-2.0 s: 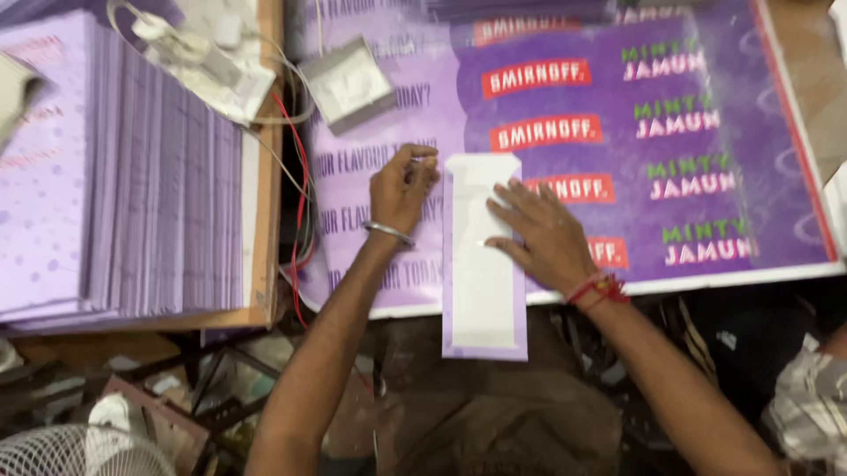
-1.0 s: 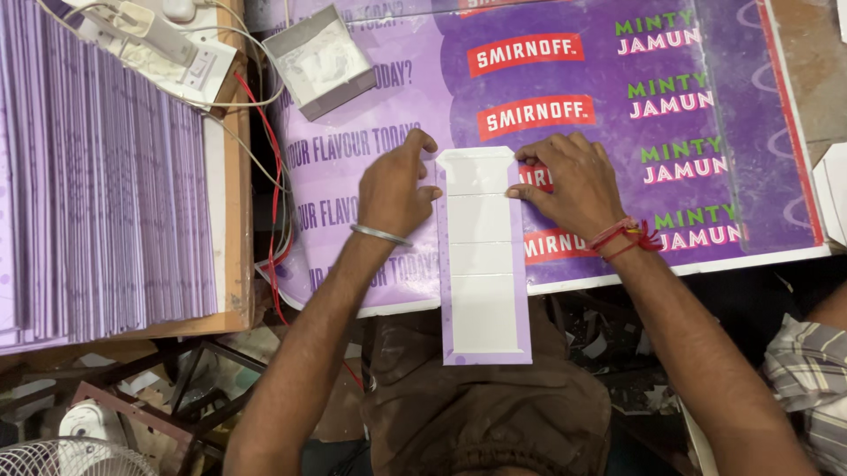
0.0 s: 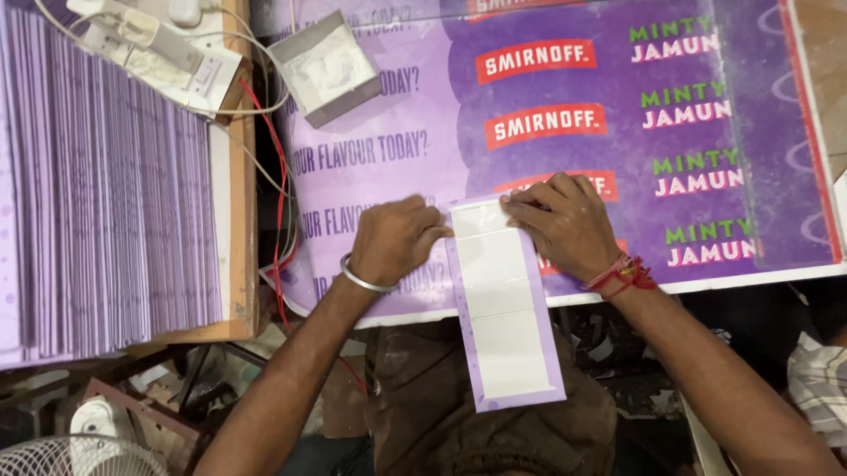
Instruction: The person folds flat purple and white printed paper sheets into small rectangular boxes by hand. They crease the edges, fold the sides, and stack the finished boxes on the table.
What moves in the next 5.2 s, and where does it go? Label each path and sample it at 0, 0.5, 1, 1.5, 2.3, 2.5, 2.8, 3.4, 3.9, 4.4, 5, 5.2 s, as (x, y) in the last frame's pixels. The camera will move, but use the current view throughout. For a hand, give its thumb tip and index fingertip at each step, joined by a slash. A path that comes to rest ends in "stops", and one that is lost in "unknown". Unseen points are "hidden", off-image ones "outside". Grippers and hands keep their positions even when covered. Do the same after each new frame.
purple-edged white box sheet: (504, 303) (503, 301) (505, 297) (504, 301) (500, 307) (513, 319) (529, 226) outside outside hidden hidden hidden
left hand: (458, 230)/(448, 214) (472, 240)/(428, 168) (496, 277)/(463, 200) (473, 264)/(441, 211) (500, 280)/(456, 231) (496, 288)/(469, 244) (437, 226)/(443, 213) (441, 220)/(426, 205) (443, 219)/(427, 205) (438, 221)/(424, 208) stops
right hand: (511, 222)/(505, 205) (513, 217)/(507, 202) (510, 247)/(510, 217) (511, 246)/(508, 227) (505, 301)/(557, 244) (511, 301)/(556, 246) (568, 219)/(564, 226) outside outside (409, 253)/(398, 243) (714, 138)/(704, 137) (758, 123)/(750, 126)

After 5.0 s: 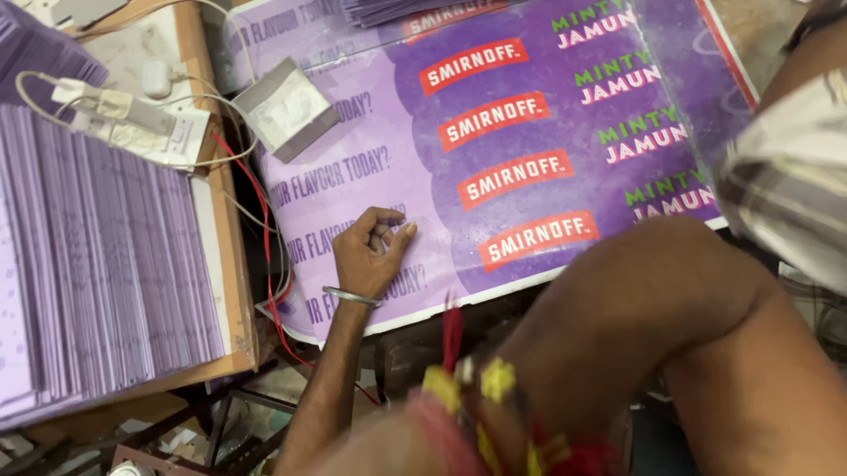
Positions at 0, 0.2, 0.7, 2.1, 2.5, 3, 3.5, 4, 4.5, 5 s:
left hand: (414, 225)/(401, 215) (414, 230)/(401, 220) (408, 226)/(395, 215) (409, 225)/(396, 215) (412, 227)/(399, 215) (409, 226)/(396, 216) (413, 230)/(401, 219) (382, 195)/(378, 199) (390, 184)/(383, 192) (393, 185)/(386, 193)
right hand: (659, 117)/(650, 118) (700, 100)/(694, 104) (665, 131)/(657, 130) (829, 144)/(840, 145) outside (823, 129)/(827, 104) (447, 293)/(440, 267) (414, 230)/(424, 213) (425, 211)/(435, 194) (425, 218)/(432, 203)

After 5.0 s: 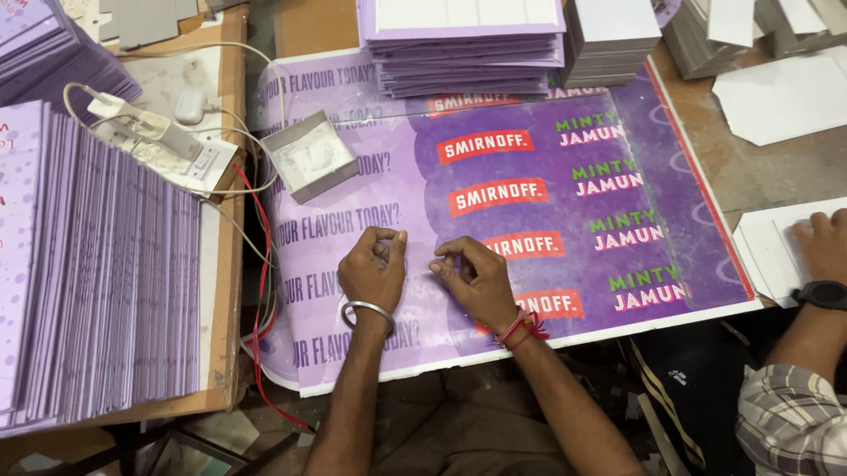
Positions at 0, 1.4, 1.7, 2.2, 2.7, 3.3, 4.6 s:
purple-edged white box sheet: (781, 251) (781, 251) (781, 251) (781, 251) (781, 251) (781, 251) (465, 318)
left hand: (403, 234)/(395, 241) (405, 240)/(398, 243) (405, 239)/(397, 242) (403, 245)/(394, 250) (410, 242)/(400, 247) (425, 237)/(416, 237) (396, 310)/(392, 275)
right hand: (431, 267)/(439, 254) (453, 259)/(487, 202) (448, 257)/(481, 199) (433, 264)/(465, 201) (407, 285)/(429, 213) (416, 285)/(426, 231) (481, 304)/(468, 258)

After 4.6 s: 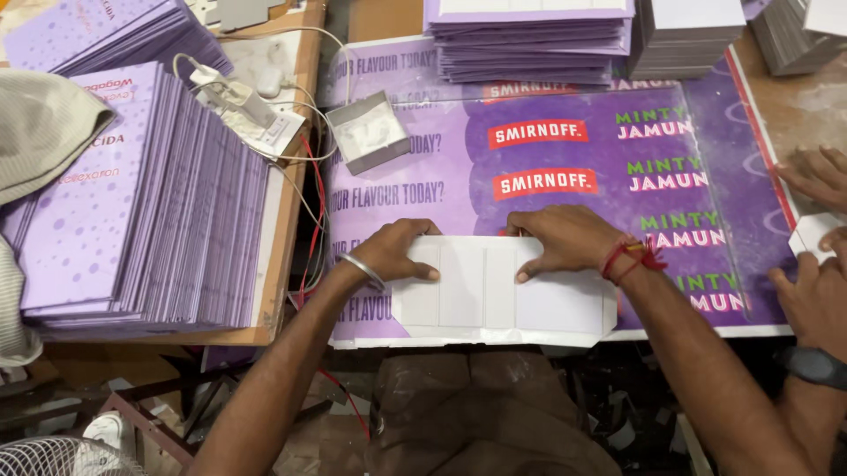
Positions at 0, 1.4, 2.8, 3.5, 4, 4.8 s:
purple-edged white box sheet: (503, 290) (502, 273) (487, 285) (470, 299) (470, 307) (508, 314)
left hand: (437, 279)/(438, 246) (528, 292)/(489, 229) (460, 348)/(442, 321) (423, 284)/(430, 268) (463, 332)/(442, 279) (485, 355)/(460, 305)
right hand: (520, 286)/(514, 240) (539, 263)/(525, 243) (509, 288)/(514, 246) (505, 301)/(497, 260) (509, 282)/(489, 270) (541, 296)/(544, 277)

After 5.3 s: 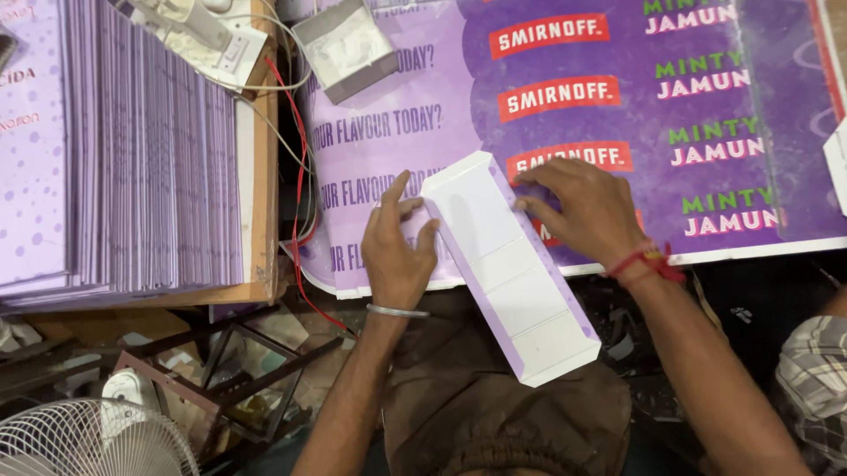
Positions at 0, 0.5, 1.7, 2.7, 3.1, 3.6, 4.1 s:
purple-edged white box sheet: (508, 267) (486, 254) (483, 255) (487, 282) (493, 279) (488, 267) (466, 257)
left hand: (435, 224)/(408, 175) (434, 198)/(405, 126) (440, 191)/(417, 118) (460, 217)/(440, 203) (491, 238)/(437, 172) (453, 316)/(439, 263) (525, 275)/(505, 196)
right hand: (517, 206)/(521, 186) (505, 194)/(512, 157) (499, 192)/(516, 148) (502, 203)/(498, 190) (509, 196)/(504, 184) (530, 195)/(538, 157) (504, 386)/(500, 376)

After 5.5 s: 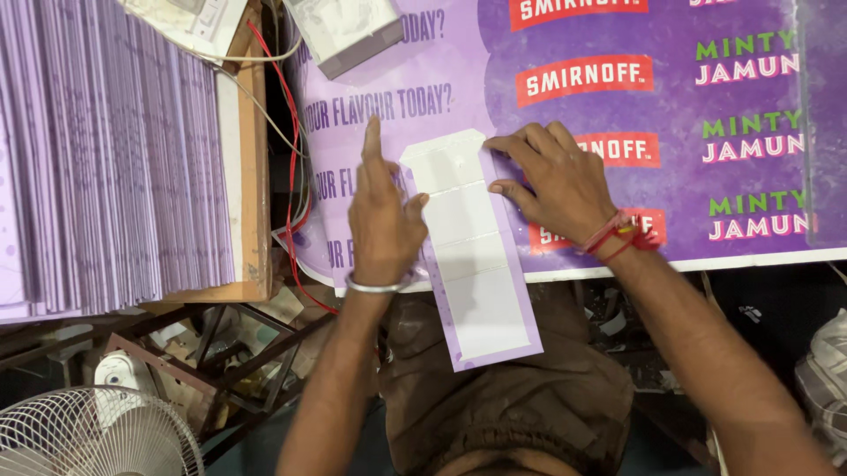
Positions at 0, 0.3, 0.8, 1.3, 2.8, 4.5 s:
purple-edged white box sheet: (470, 251) (469, 280) (471, 300) (465, 301) (467, 344) hidden
left hand: (426, 202)/(373, 116) (440, 210)/(421, 170) (445, 225)/(440, 196) (466, 233)/(440, 195) (431, 263)/(439, 233) (426, 223)/(412, 215)
right hand: (489, 194)/(491, 145) (494, 217)/(498, 139) (489, 231)/(498, 194) (483, 220)/(496, 215) (473, 253)/(459, 220) unknown

